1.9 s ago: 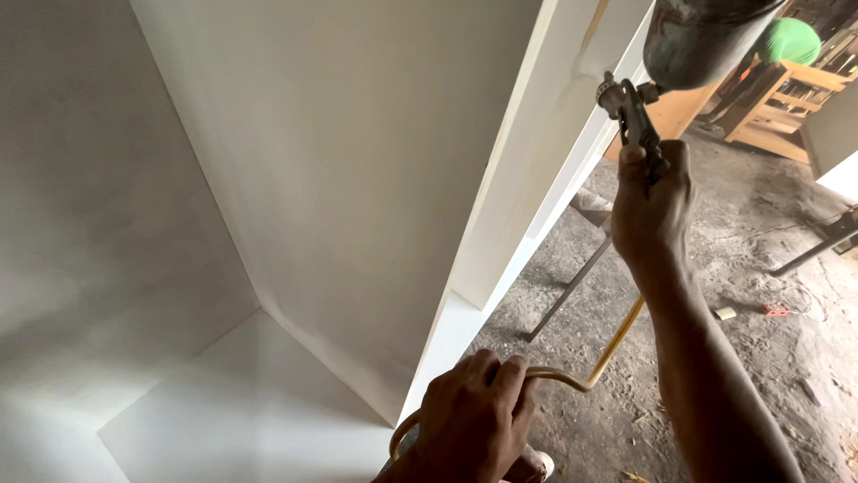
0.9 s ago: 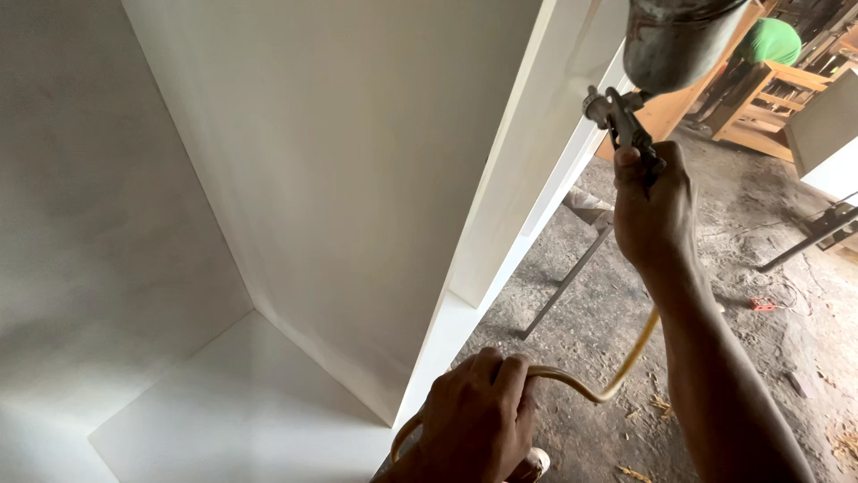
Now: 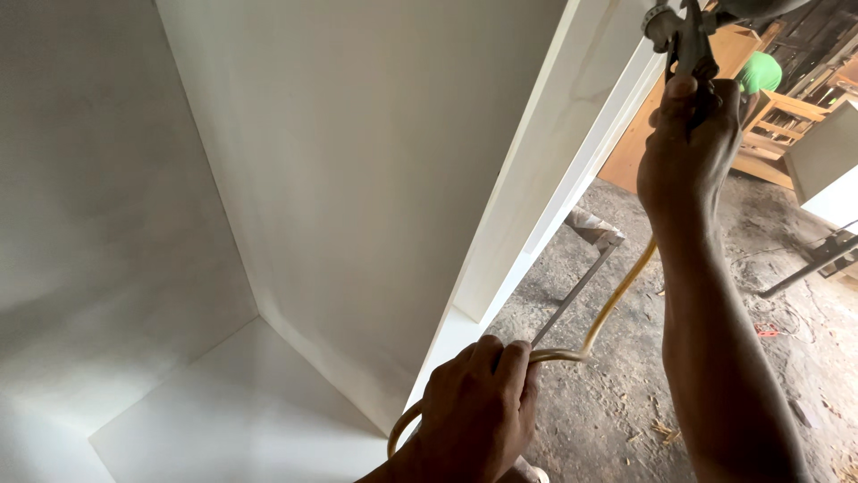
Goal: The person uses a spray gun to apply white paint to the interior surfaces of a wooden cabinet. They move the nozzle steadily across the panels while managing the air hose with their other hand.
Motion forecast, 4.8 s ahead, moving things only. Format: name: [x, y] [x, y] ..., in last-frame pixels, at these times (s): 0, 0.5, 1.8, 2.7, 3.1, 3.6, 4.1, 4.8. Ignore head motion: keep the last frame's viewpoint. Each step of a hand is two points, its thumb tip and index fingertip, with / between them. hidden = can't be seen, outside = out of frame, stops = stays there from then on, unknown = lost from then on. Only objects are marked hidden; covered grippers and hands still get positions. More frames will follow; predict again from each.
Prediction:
metal spray gun with paint cup: [694, 34] [643, 82] outside outside outside outside outside outside
yellow air hose: [570, 356] [574, 369] [574, 344] [580, 330] [578, 322] [583, 341] [580, 323] [586, 331]
left hand: [539, 374]/[524, 356] [541, 372]/[524, 360] [542, 362]/[526, 353] [545, 337]/[526, 335] [544, 336]/[526, 334] [550, 344]/[529, 339] stops
right hand: [688, 77]/[677, 105] [640, 115]/[644, 142] [724, 20]/[695, 48] outside/[705, 41] outside/[728, 16] [731, 24]/[703, 70] outside/[732, 2] outside/[723, 20]

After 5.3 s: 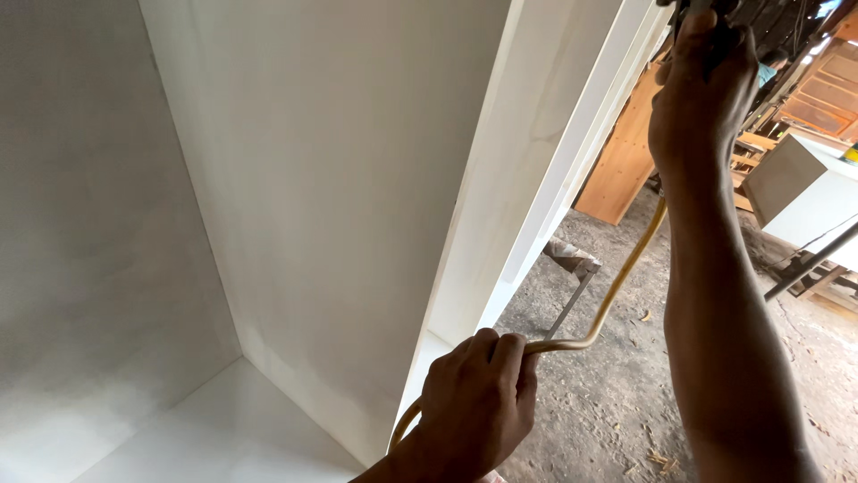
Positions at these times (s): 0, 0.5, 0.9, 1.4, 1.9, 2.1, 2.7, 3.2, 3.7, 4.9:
metal spray gun with paint cup: [711, 11] [675, 51] [685, 47] [701, 28] [664, 92] [648, 122] [628, 169] [628, 165] [590, 174] [614, 217]
yellow air hose: [566, 345] [572, 363] [578, 367] [574, 361] [578, 381] [577, 392] [574, 405] [571, 402] [570, 403] [550, 424]
left hand: [537, 365]/[518, 362] [541, 372]/[522, 365] [549, 376]/[528, 372] [541, 376]/[523, 373] [545, 381]/[526, 377] [545, 386]/[527, 385] [544, 397]/[529, 390] [546, 398]/[530, 389] [544, 400]/[528, 392] [537, 416]/[520, 400]
right hand: [705, 20]/[683, 57] [675, 77]/[667, 107] [687, 69]/[676, 103] [702, 61]/[692, 86] [658, 125]/[659, 148] [640, 164]/[641, 185] [615, 222]/[619, 240] [616, 213]/[626, 231] [584, 222]/[598, 237] [606, 274]/[582, 281]

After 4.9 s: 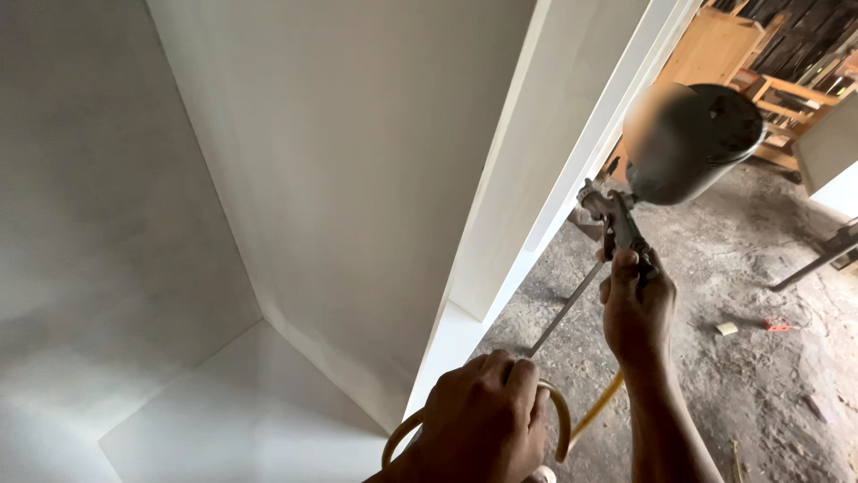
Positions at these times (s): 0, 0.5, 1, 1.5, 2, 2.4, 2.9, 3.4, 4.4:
metal spray gun with paint cup: [641, 190] [582, 211] [565, 230] [548, 245] [525, 267] [505, 285] [487, 317] [444, 278] [430, 292]
yellow air hose: [562, 408] [547, 416] [546, 419] [543, 425] [536, 436] [524, 442] [519, 453] [482, 414] [478, 409]
left hand: [548, 399]/[532, 382] [531, 410]/[516, 397] [532, 416]/[519, 406] [532, 421]/[519, 407] [523, 428]/[513, 414] [513, 423]/[501, 414] [500, 435]/[497, 423] [463, 433]/[460, 423] [461, 414]/[446, 418]
right hand: [628, 252]/[602, 259] [567, 257]/[570, 268] [551, 271]/[557, 280] [537, 287]/[545, 293] [516, 303]/[529, 311] [498, 319]/[511, 322] [482, 355]/[493, 353] [438, 314]/[450, 315] [428, 322]/[443, 327]

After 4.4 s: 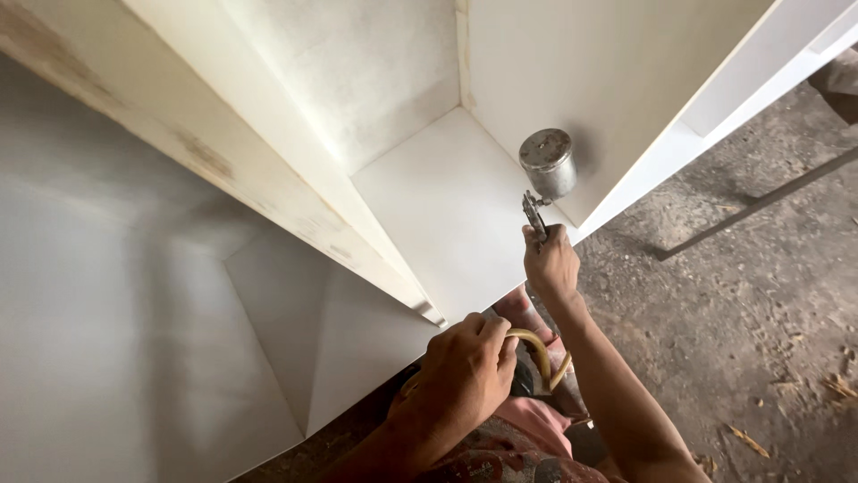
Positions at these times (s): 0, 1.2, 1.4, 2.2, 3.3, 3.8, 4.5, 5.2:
metal spray gun with paint cup: [543, 193] [498, 127] [488, 116] [520, 147] [480, 121] [453, 130] [447, 131] [389, 167]
yellow air hose: [538, 345] [533, 272] [530, 259] [541, 268] [526, 265] [516, 272] [509, 277] [497, 278]
left hand: [517, 343]/[499, 339] [526, 292]/[520, 269] [523, 279]/[518, 267] [530, 283]/[522, 251] [531, 297]/[516, 286] [521, 294]/[508, 293] [514, 304]/[499, 297] [496, 310]/[487, 301]
right hand: [529, 227]/[547, 237] [488, 164]/[511, 167] [477, 151]/[502, 153] [509, 183]/[527, 190] [472, 157]/[495, 159] [449, 167]/[470, 169] [444, 167]/[465, 168] [405, 193]/[424, 190]

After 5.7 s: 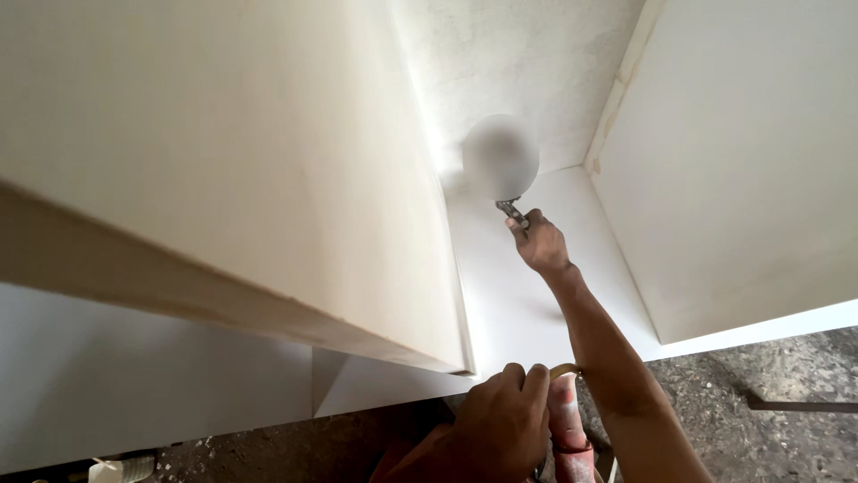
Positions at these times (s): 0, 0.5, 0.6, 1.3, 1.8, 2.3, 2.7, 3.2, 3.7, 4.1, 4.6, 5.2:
metal spray gun with paint cup: [507, 190] [528, 188] [513, 192] [571, 174] [580, 171] [585, 169] [584, 168] [571, 175] [587, 178] [599, 197] [485, 205] [484, 270]
yellow air hose: [564, 368] [561, 371] [561, 372] [587, 367] [608, 360] [612, 359] [614, 360] [616, 363] [618, 367] [631, 396] [576, 465] outside
left hand: [551, 407]/[543, 388] [547, 408]/[537, 384] [543, 402]/[538, 383] [573, 400]/[558, 388] [592, 395]/[581, 383] [601, 396]/[586, 384] [608, 401]/[589, 383] [608, 391]/[589, 384] [607, 395]/[589, 387] [609, 417]/[595, 401] outside/[537, 471] outside
right hand: [509, 221]/[528, 227] [522, 215]/[539, 227] [511, 219]/[529, 230] [556, 205]/[578, 214] [564, 204]/[587, 212] [565, 203]/[591, 211] [564, 205]/[590, 213] [555, 211]/[575, 218] [567, 213]/[595, 220] [578, 235]/[606, 246] [484, 231]/[489, 243] [493, 299]/[507, 321]

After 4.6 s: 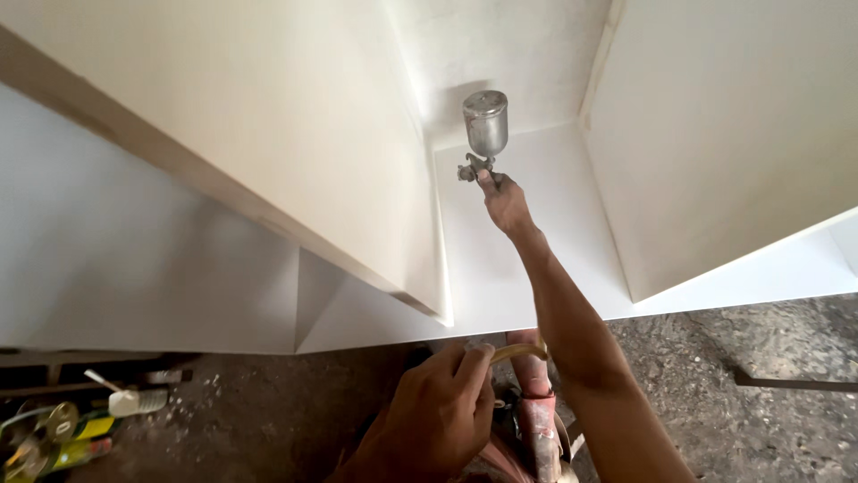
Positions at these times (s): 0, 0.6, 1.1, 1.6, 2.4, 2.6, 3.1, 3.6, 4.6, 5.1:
metal spray gun with paint cup: [485, 148] [477, 208] [477, 254] [476, 237] [458, 162] [455, 153] [469, 138] [536, 224] [585, 325] [523, 263]
yellow air hose: [523, 349] [526, 394] [519, 410] [506, 408] [465, 371] [460, 364] [456, 368] [463, 435] outside outside
left hand: [486, 380]/[488, 351] [483, 415]/[486, 383] [476, 421]/[475, 393] [463, 420]/[466, 392] [435, 409]/[431, 375] [427, 407]/[425, 377] [427, 409]/[428, 377] [411, 416]/[406, 394] [428, 452]/[421, 437] outside
right hand: [481, 171]/[487, 188] [482, 234]/[496, 259] [489, 285]/[503, 304] [483, 265]/[495, 289] [456, 183]/[465, 199] [451, 171]/[459, 187] [456, 165]/[471, 180] [521, 280]/[526, 276] [587, 402]/[592, 370] [534, 315]/[515, 317]

